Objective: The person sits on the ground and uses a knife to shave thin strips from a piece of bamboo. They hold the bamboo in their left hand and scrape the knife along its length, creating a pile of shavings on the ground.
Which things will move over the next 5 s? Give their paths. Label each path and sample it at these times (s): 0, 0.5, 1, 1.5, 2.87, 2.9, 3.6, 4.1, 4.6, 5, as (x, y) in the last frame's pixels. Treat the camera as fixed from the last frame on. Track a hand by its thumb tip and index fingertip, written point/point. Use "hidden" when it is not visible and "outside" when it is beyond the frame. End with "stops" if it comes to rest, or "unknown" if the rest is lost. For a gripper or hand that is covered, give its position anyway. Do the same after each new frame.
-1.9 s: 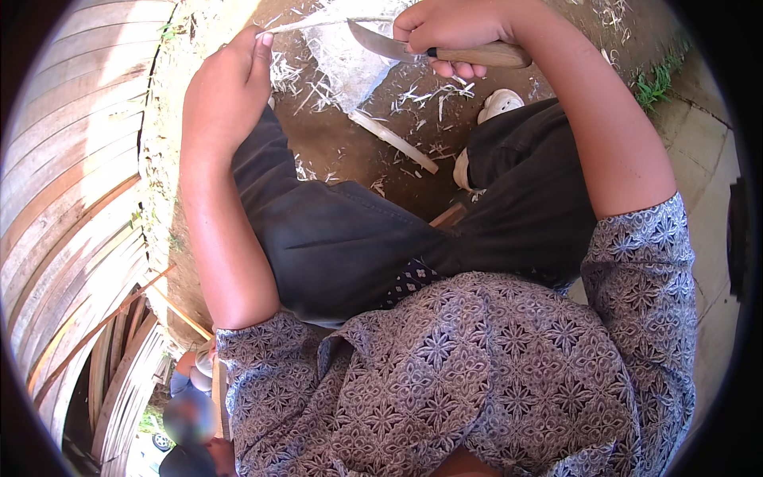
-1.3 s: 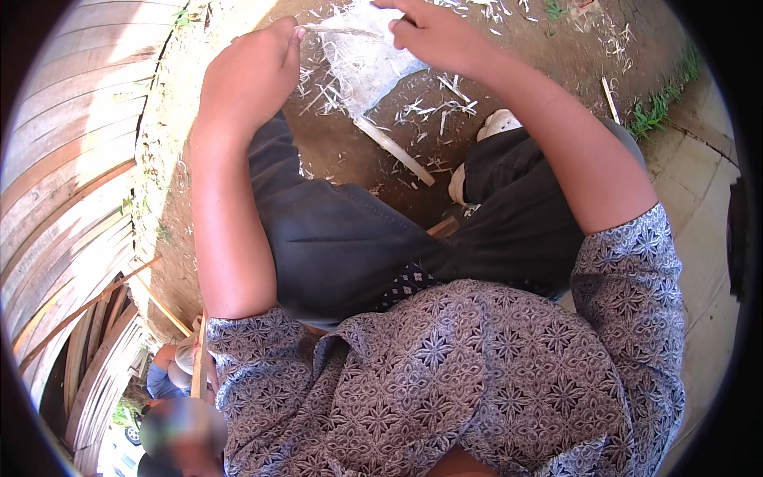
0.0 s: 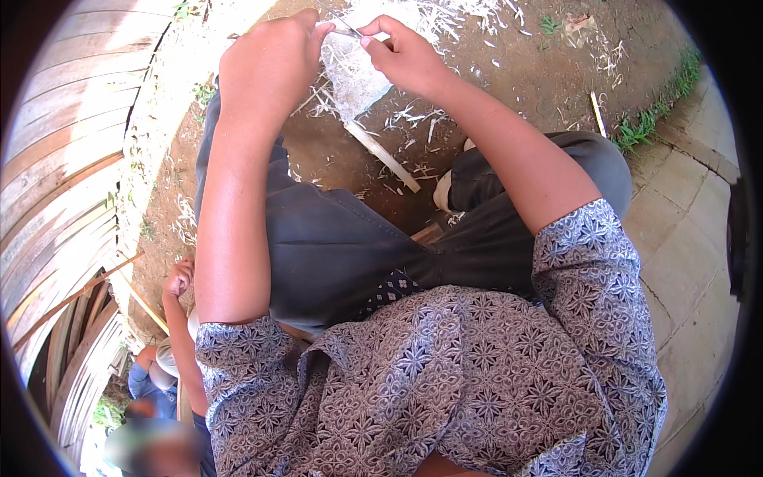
curved knife with wooden handle: (356, 32) (418, 60) (360, 38) (401, 55) (385, 50) (386, 50) (378, 45) (356, 37) (396, 51) (362, 41)
thin pale bamboo strip: (342, 32) (354, 29) (341, 32) (333, 32) (343, 36) (343, 35) (341, 35) (332, 32) (338, 34) (325, 35)
left hand: (327, 28)/(303, 32) (310, 24)/(289, 29) (317, 24)/(293, 31) (297, 29)/(280, 31) (310, 32)/(294, 31) (310, 32)/(294, 31) (307, 32)/(292, 32) (306, 30)/(290, 31) (300, 29)/(283, 32) (298, 32)/(280, 36)
right hand: (360, 44)/(359, 40) (408, 59)/(409, 54) (370, 53)/(370, 50) (407, 63)/(409, 60) (390, 58)/(393, 59) (392, 59)/(394, 59) (385, 55)/(389, 53) (365, 45)/(368, 47) (397, 59)/(402, 58) (375, 50)/(377, 49)

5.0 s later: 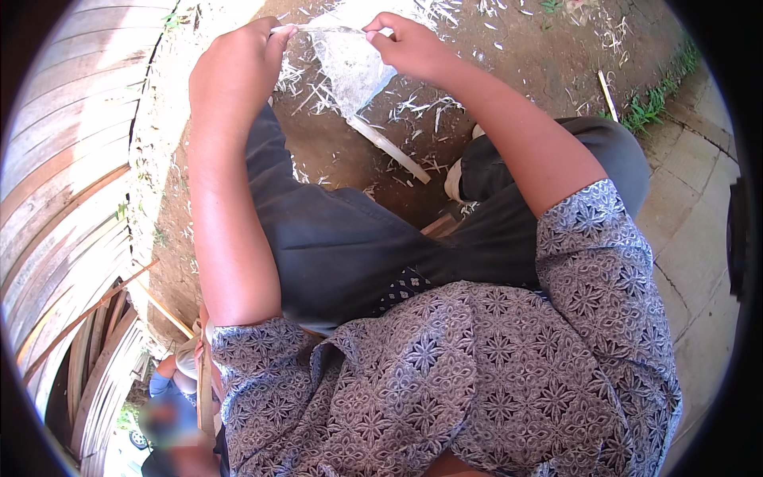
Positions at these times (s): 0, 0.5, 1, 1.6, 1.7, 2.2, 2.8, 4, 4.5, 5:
curved knife with wooden handle: (361, 31) (415, 43) (383, 37) (422, 18) (407, 6) outside outside outside (341, 12) outside
thin pale bamboo strip: (320, 29) (334, 28) (330, 30) (305, 34) (272, 33) outside (240, 10) outside outside outside
left hand: (291, 28)/(273, 33) (295, 28)/(277, 35) (295, 29)/(279, 34) (265, 36)/(258, 58) (232, 36)/(235, 65) outside outside outside outside outside
right hand: (376, 39)/(378, 38) (421, 48)/(423, 48) (386, 45)/(389, 44) (389, 10)/(404, 24) (377, 4)/(396, 22) outside outside (327, 36)/(336, 26) (314, 23)/(320, 19) outside

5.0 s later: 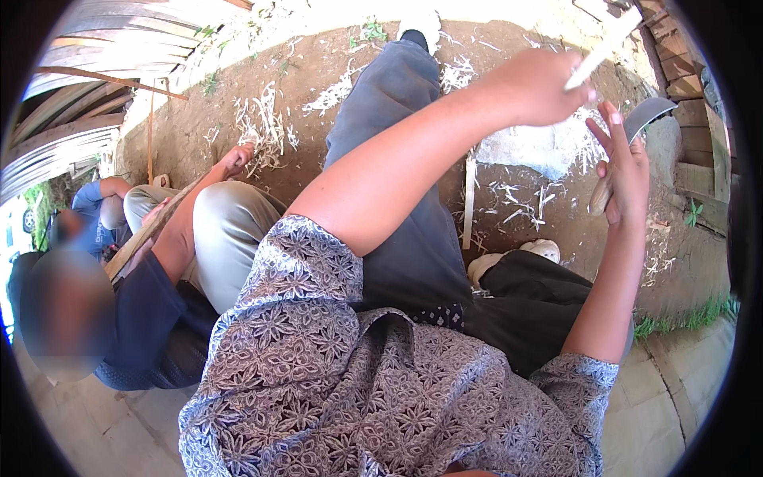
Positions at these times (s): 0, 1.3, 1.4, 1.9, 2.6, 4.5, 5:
curved knife with wooden handle: (622, 141) (599, 141) (587, 143) (541, 144) (530, 111) (534, 119) (547, 154)
thin pale bamboo strip: (602, 50) (555, 98) (558, 107) (557, 115) (534, 111) (542, 118) (538, 108)
left hand: (590, 92)/(573, 85) (561, 80)/(558, 76) (563, 92)/(560, 84) (556, 93)/(544, 83) (527, 97)/(512, 89) (537, 105)/(522, 97) (525, 86)/(513, 83)
right hand: (617, 111)/(607, 106) (582, 124)/(574, 128) (575, 125)/(567, 135) (542, 142)/(534, 136) (531, 123)/(529, 117) (536, 131)/(531, 128) (546, 157)/(545, 158)

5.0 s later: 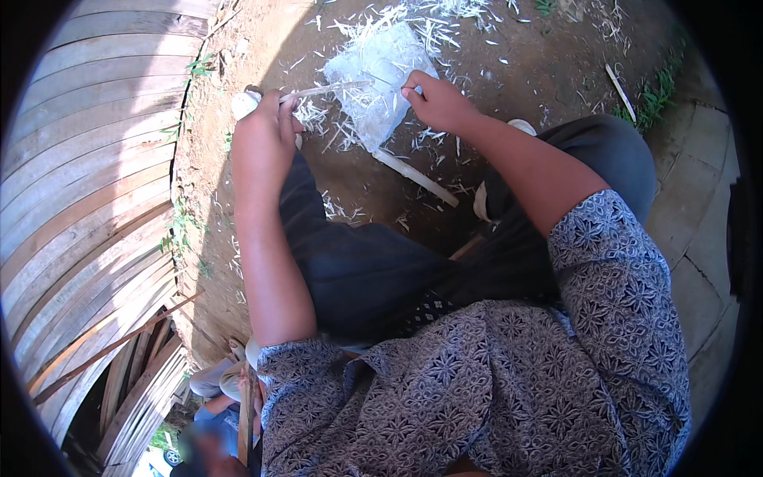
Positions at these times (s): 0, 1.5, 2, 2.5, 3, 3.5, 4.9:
curved knife with wooden handle: (398, 87) (384, 90) (333, 95) (401, 84) (379, 90) (348, 90) (350, 90)
right hand: (398, 91)/(403, 89) (392, 97)/(402, 96) (343, 101)/(353, 100) (400, 88)/(408, 88) (387, 98)/(397, 96) (357, 94)/(361, 92) (358, 97)/(361, 95)

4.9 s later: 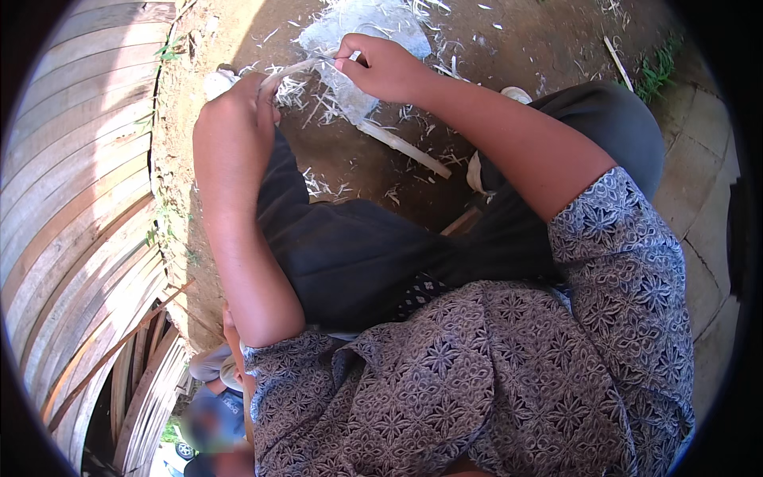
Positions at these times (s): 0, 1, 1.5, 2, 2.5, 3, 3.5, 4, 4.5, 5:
curved knife with wooden handle: (330, 58) (399, 56) (364, 56) (342, 53) (385, 55) (358, 52) (394, 55) (342, 54) (336, 50) (388, 46)
right hand: (340, 65)/(342, 63) (402, 60)/(404, 58) (370, 63)/(373, 61) (353, 59)/(355, 59) (395, 62)/(396, 60) (365, 60)/(368, 60) (404, 61)/(405, 59) (352, 63)/(355, 64) (346, 56)/(354, 58) (388, 53)/(396, 56)

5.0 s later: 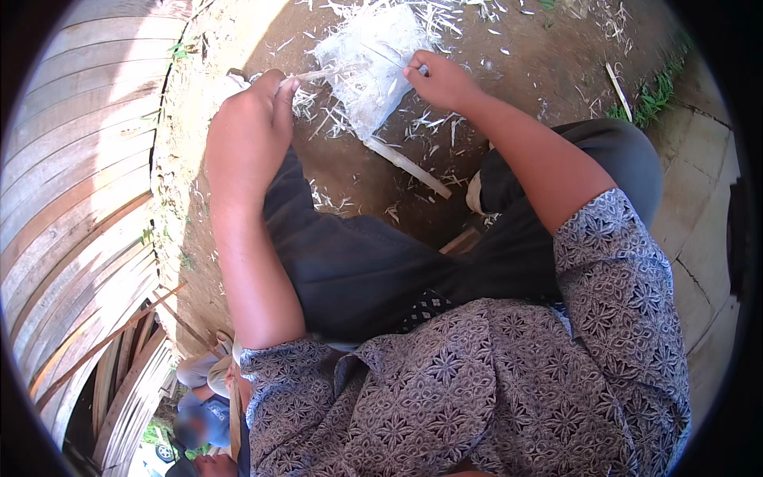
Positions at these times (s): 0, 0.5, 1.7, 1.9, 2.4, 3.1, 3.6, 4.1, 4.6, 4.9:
curved knife with wooden handle: (398, 66) (346, 72) (360, 65) (345, 68) (395, 58) (392, 70) (367, 65) (403, 71) (373, 65) (398, 74)
right hand: (398, 73)/(405, 77) (362, 76)/(372, 77) (366, 73)/(375, 75) (352, 75)/(361, 77) (395, 69)/(405, 72) (395, 76)/(408, 77) (374, 74)/(372, 69) (406, 81)/(406, 75) (378, 73)/(379, 67) (404, 80)/(404, 75)

